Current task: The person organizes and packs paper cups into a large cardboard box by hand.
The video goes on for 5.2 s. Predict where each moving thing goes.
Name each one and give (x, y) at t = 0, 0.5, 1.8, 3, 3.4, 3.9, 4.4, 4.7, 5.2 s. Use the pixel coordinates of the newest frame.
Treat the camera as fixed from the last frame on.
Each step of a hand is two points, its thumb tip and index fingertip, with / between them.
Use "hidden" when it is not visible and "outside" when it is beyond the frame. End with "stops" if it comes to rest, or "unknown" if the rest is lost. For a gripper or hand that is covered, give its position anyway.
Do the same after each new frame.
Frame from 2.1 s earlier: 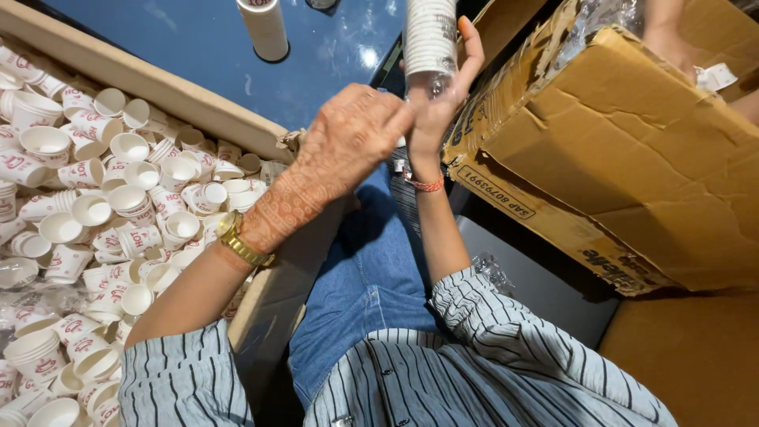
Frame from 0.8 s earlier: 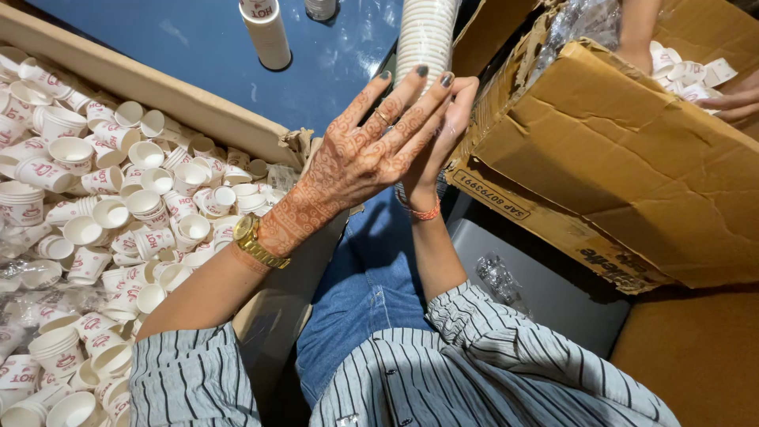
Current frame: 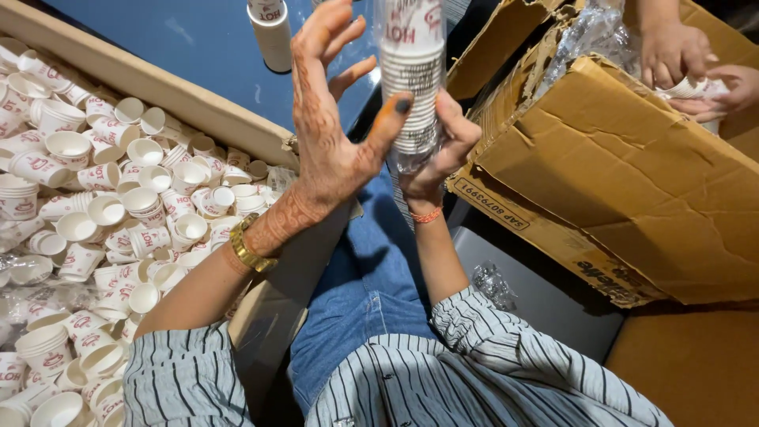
plastic-wrapped stack of paper cups: (412, 81) (387, 109) (380, 120) (427, 58) (390, 66) (389, 64) (387, 70) (401, 76) (386, 69)
left hand: (406, 104)/(349, 16) (410, 135)/(362, 66) (416, 130)/(381, 68) (414, 140)/(418, 89) (375, 117)/(385, 89) (382, 134)/(389, 104) (395, 130)/(398, 100) (397, 146)/(410, 106) (389, 130)/(399, 103)
right hand: (400, 127)/(445, 99) (401, 147)/(425, 150) (378, 157)/(425, 155) (429, 104)/(458, 97) (386, 149)/(399, 114) (378, 131)/(408, 80) (377, 152)/(407, 91) (395, 131)/(422, 95) (404, 150)/(411, 96)

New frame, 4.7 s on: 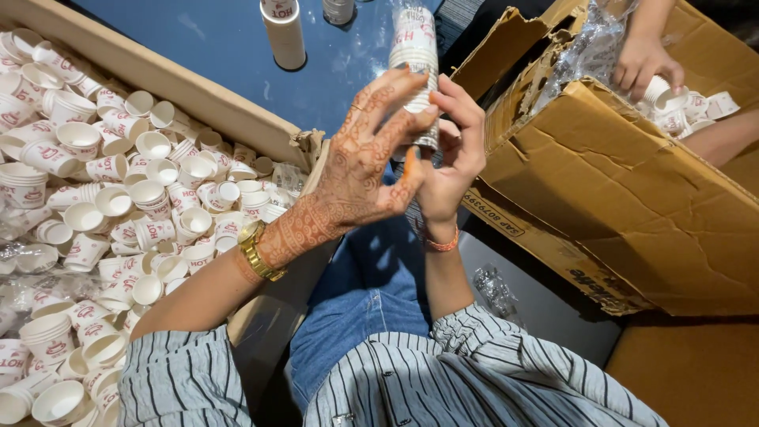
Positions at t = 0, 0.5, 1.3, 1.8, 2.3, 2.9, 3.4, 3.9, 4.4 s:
plastic-wrapped stack of paper cups: (414, 77) (399, 69) hidden hidden hidden hidden hidden hidden hidden
left hand: (406, 146)/(422, 108) (398, 130)/(410, 104) (368, 171)/(355, 126) (361, 164)/(355, 148) (378, 182)/(375, 154) (284, 280)/(259, 260) (233, 179)/(224, 144) (42, 261)/(24, 236) (92, 219)/(69, 223)
right hand: (404, 132)/(433, 97) (413, 151)/(423, 97) unknown

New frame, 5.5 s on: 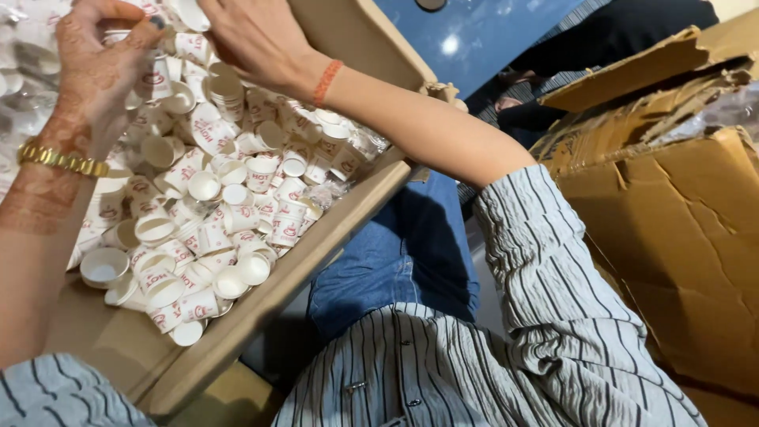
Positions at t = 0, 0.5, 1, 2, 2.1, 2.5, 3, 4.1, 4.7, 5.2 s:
short stack of paper cups: (121, 42) (151, 61) (179, 83) (205, 80) (209, 74) outside (496, 11) (464, 30) stops
clear plastic sleeve: hidden hidden hidden hidden hidden hidden hidden hidden (93, 79) (119, 22)
left hand: (156, 26)/(143, 19) (142, 21)/(130, 34) (206, 86)/(194, 71) (231, 93)/(200, 36) (246, 89)/(197, 22) (249, 92)/(193, 23) (262, 187)/(249, 118) (212, 115)/(178, 58) (84, 85)/(59, 60) (83, 26)/(71, 11)

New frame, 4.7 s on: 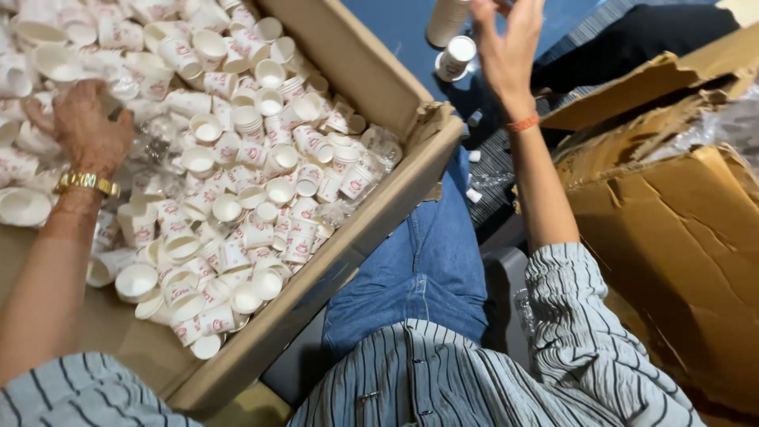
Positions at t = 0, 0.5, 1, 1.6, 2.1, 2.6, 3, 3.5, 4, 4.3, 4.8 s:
clear plastic sleeve: (128, 113) (151, 62) (304, 65) (426, 47) (443, 80) (458, 74) (474, 102) (505, 87) (592, 55) outside outside
left hand: (120, 118)/(100, 98) (120, 67)/(111, 55) (265, 53)/(268, 40) outside/(395, 6) (427, 40)/(426, 13) (402, 6)/outside (439, 56)/(427, 37) (442, 35)/(434, 25) (482, 45)/(486, 24) outside outside
right hand: (472, 3)/outside (450, 12)/outside outside (442, 3)/outside (460, 17)/(456, 5) (499, 107)/(458, 34) (451, 90)/(448, 67) (472, 72)/(475, 57) (534, 58)/(521, 32) (550, 7)/outside outside

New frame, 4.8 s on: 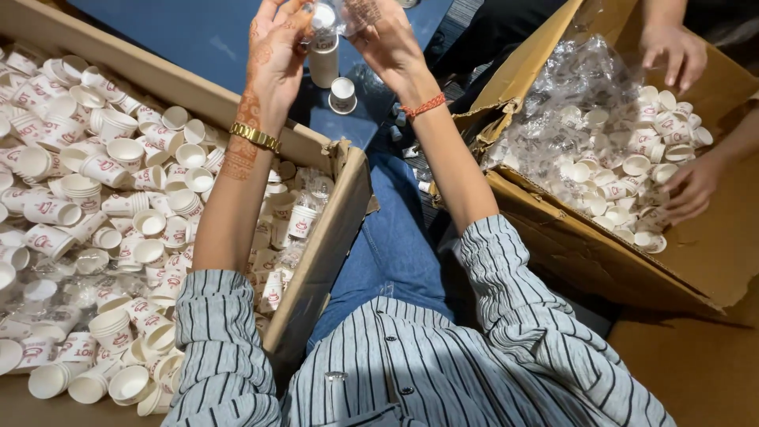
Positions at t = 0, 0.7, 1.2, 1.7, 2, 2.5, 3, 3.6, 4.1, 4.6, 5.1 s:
tall stack of paper cups: (323, 50) (323, 50) (323, 50) (338, 49) (339, 48) (345, 48) (346, 51) (339, 48) (333, 52) stops
clear plastic sleeve: (342, 14) (332, 23) (334, 31) (338, 30) (340, 31) (345, 31) (346, 39) (342, 40) (339, 47) (338, 55) (339, 60)
left hand: (306, 12)/outside (301, 26)/outside (314, 51)/(308, 37) (314, 40)/(310, 58) (316, 40)/(305, 48) (320, 42)/(313, 45) (330, 51)/(337, 62) (318, 39)/(324, 45) (321, 51)/(326, 53) (315, 43)/(317, 52) (315, 59)/(305, 61)
right hand: (366, 9)/outside (343, 19)/(339, 11) (352, 33)/(347, 24) (355, 39)/(356, 34) (358, 44)/(362, 24) (360, 45)/(360, 33) (363, 50)/(365, 34) (362, 50)/(360, 34) (360, 58)/(360, 41) (363, 57)/(353, 57) (361, 65)/(352, 73)

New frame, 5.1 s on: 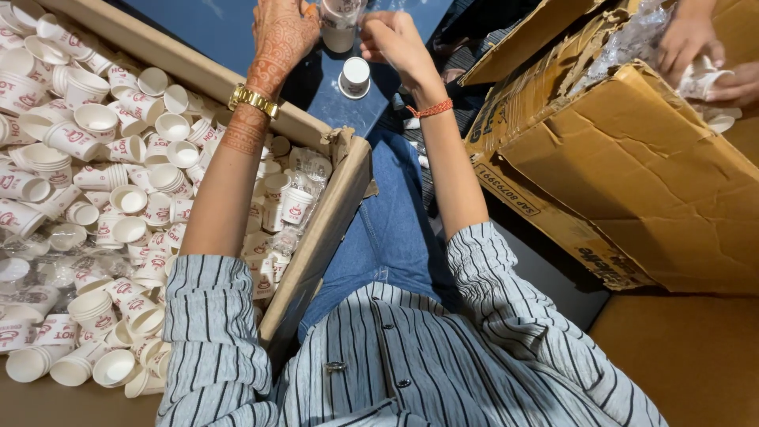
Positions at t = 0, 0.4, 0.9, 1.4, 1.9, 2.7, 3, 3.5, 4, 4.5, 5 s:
tall stack of paper cups: (340, 18) (339, 22) (338, 17) (350, 25) (410, 62) (393, 105) (379, 81) (386, 66) (393, 86) (391, 100) (369, 98)
clear plastic sleeve: (342, 12) (339, 17) (339, 17) (350, 40) (411, 75) (406, 104) (390, 71) (387, 56) (391, 80) (389, 94) (369, 94)
left hand: (314, 10)/(302, 11) (311, 37)/(308, 21) unknown
right hand: (367, 20)/(356, 29) (359, 20)/(364, 40) (357, 27)/(362, 34) outside (461, 21)/(474, 12) (380, 148)/(407, 102) (390, 116)/(394, 88) (396, 98)/(431, 62) (416, 102)/(420, 83) (420, 107)/(424, 100) (387, 133)/(389, 107)

